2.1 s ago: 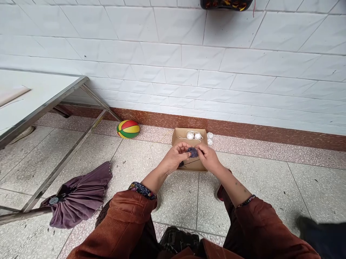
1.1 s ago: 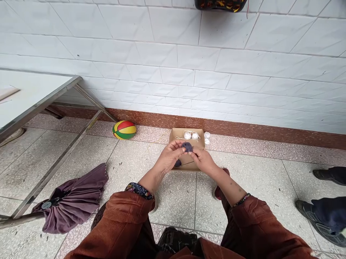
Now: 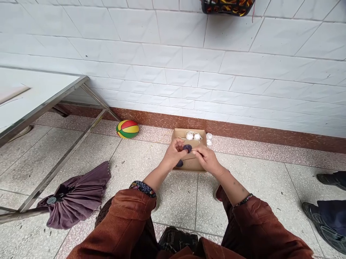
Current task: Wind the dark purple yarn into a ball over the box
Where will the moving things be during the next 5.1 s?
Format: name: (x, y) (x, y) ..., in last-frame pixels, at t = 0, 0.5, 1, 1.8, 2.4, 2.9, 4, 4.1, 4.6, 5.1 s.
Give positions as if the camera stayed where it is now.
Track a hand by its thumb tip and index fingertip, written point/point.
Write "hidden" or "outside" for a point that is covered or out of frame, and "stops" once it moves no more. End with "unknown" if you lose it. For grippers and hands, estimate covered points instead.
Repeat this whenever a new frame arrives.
dark purple yarn ball: (187, 148) (184, 145) (187, 148) (182, 142) (184, 147) (184, 148) (184, 141) (185, 144) (189, 136) (198, 157)
smaller dark purple yarn ball: (180, 163) (180, 163) (189, 161) (192, 167) (184, 166) stops
left hand: (190, 151)/(184, 142) (184, 147)/(181, 142) (185, 150)/(185, 139) (182, 144)/(180, 137) (183, 148)/(183, 139) (184, 150)/(182, 140) (184, 144)/(181, 136) (186, 146)/(183, 138) (188, 138)/(185, 132) (197, 160)/(197, 146)
right hand: (193, 152)/(191, 154) (186, 157)/(185, 160) (191, 147)/(190, 151) (183, 154)/(183, 158) (190, 144)/(189, 148) (190, 146)/(189, 149) (187, 154)/(186, 157) (188, 153)/(187, 155) (189, 152)/(189, 156) (203, 144)/(201, 148)

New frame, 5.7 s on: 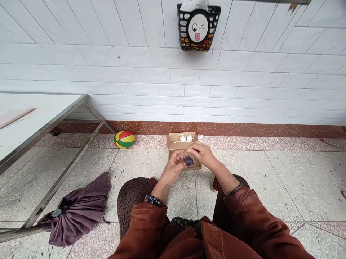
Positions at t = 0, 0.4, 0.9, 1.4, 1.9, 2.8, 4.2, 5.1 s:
dark purple yarn ball: (188, 161) (180, 160) (192, 169) (179, 163) (181, 173) (181, 141) (184, 144) (182, 141)
left hand: (187, 163)/(184, 152) (179, 161)/(176, 154) (190, 171)/(186, 158) (178, 167)/(175, 160) (182, 175)/(182, 169) (182, 143)/(180, 139) (186, 147)/(182, 140) (183, 145)/(179, 140)
right hand: (188, 150)/(188, 153) (185, 171)/(183, 172) (192, 158)/(192, 161) (187, 173)/(185, 173) (185, 179)/(183, 180) (187, 151)/(186, 153) (186, 145)/(186, 148) (185, 148)/(184, 150)

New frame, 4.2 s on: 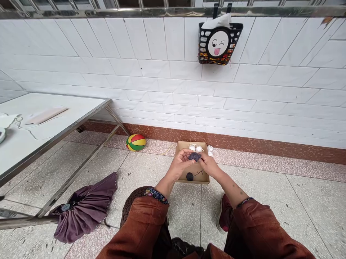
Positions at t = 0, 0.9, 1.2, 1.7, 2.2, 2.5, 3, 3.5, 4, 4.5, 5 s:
dark purple yarn ball: (194, 157) (192, 154) (190, 154) (191, 153) (197, 160) (197, 156) (194, 157) (191, 154) (199, 162) (190, 154) (197, 159)
left hand: (196, 161)/(193, 153) (193, 158)/(189, 151) (192, 157)/(188, 152) (193, 157)/(188, 151) (200, 166)/(196, 158) (198, 162)/(194, 154) (197, 162)/(193, 155) (192, 157)/(188, 151) (200, 167)/(197, 159) (193, 157)/(188, 151) (197, 163)/(194, 154)
right hand: (196, 158)/(196, 161) (195, 161)/(193, 163) (194, 164)/(193, 167) (196, 158)/(196, 162) (201, 155)/(200, 158) (199, 155)/(200, 159) (201, 154)/(200, 157) (190, 165)/(191, 169) (202, 151)/(201, 154) (193, 164)/(193, 168) (199, 153)/(198, 156)

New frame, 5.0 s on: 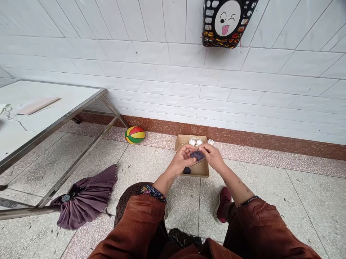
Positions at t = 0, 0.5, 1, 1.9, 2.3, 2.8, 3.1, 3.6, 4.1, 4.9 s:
dark purple yarn ball: (197, 155) (190, 150) (193, 152) (191, 151) (188, 151) (195, 153) (189, 150) (199, 160) (189, 151) (190, 151)
left hand: (198, 160)/(194, 150) (193, 153)/(186, 146) (194, 155)/(190, 147) (192, 154)/(188, 146) (191, 154)/(184, 146) (196, 158)/(191, 147) (191, 153)/(184, 145) (199, 164)/(195, 150) (191, 154)/(184, 145) (191, 152)/(187, 146)
right hand: (199, 149)/(198, 152) (191, 162)/(190, 164) (197, 150)/(198, 155) (193, 155)/(193, 159) (192, 161)/(191, 165) (195, 153)/(194, 156) (189, 162)/(189, 166) (200, 149)/(199, 152) (191, 161)/(191, 164) (191, 158)/(192, 163)

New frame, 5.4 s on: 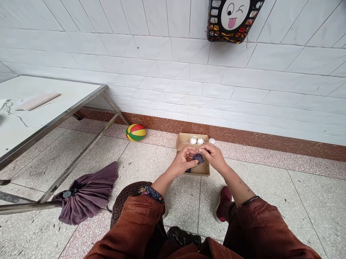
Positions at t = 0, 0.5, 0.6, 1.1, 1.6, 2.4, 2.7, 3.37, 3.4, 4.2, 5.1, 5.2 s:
dark purple yarn ball: (198, 158) (191, 151) (190, 150) (196, 158) (190, 151) (195, 154) (191, 152) (197, 158) (197, 157) (199, 148) (198, 142) (194, 137)
left hand: (200, 162)/(196, 152) (193, 155)/(190, 148) (192, 152)/(188, 146) (198, 163)/(196, 153) (192, 154)/(190, 147) (194, 157)/(196, 149) (192, 156)/(190, 149) (197, 163)/(194, 148) (197, 163)/(194, 148) (197, 154)/(195, 137) (197, 148)/(194, 136) (194, 142)/(189, 132)
right hand: (200, 149)/(199, 152) (194, 156)/(194, 159) (192, 158)/(192, 161) (199, 149)/(199, 152) (195, 156)/(194, 159) (199, 150)/(197, 154) (194, 156)/(195, 160) (199, 149)/(198, 153) (199, 149)/(198, 152) (202, 136)/(199, 139) (201, 141)/(200, 145) (197, 146)/(196, 149)

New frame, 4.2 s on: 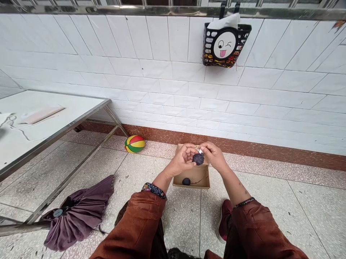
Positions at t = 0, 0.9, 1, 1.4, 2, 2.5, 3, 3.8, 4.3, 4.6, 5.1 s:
dark purple yarn ball: (198, 159) (198, 153) (194, 149) (195, 152) (189, 147) (200, 160) (191, 149) (193, 148) (203, 160) (194, 148) (200, 157)
left hand: (197, 165)/(195, 149) (197, 159)/(193, 147) (194, 153)/(189, 144) (196, 159)/(192, 147) (191, 152)/(186, 143) (200, 167)/(198, 154) (192, 153)/(186, 143) (193, 153)/(188, 143) (202, 167)/(201, 153) (195, 152)/(190, 143) (200, 163)/(199, 149)
right hand: (201, 147)/(198, 150) (200, 152)/(200, 156) (196, 157)/(196, 160) (200, 157)/(198, 159) (193, 160)/(192, 163) (203, 150)/(203, 153) (195, 164)/(194, 167) (196, 162)/(195, 164) (209, 148)/(208, 151) (200, 155)/(199, 158) (206, 152)/(204, 154)

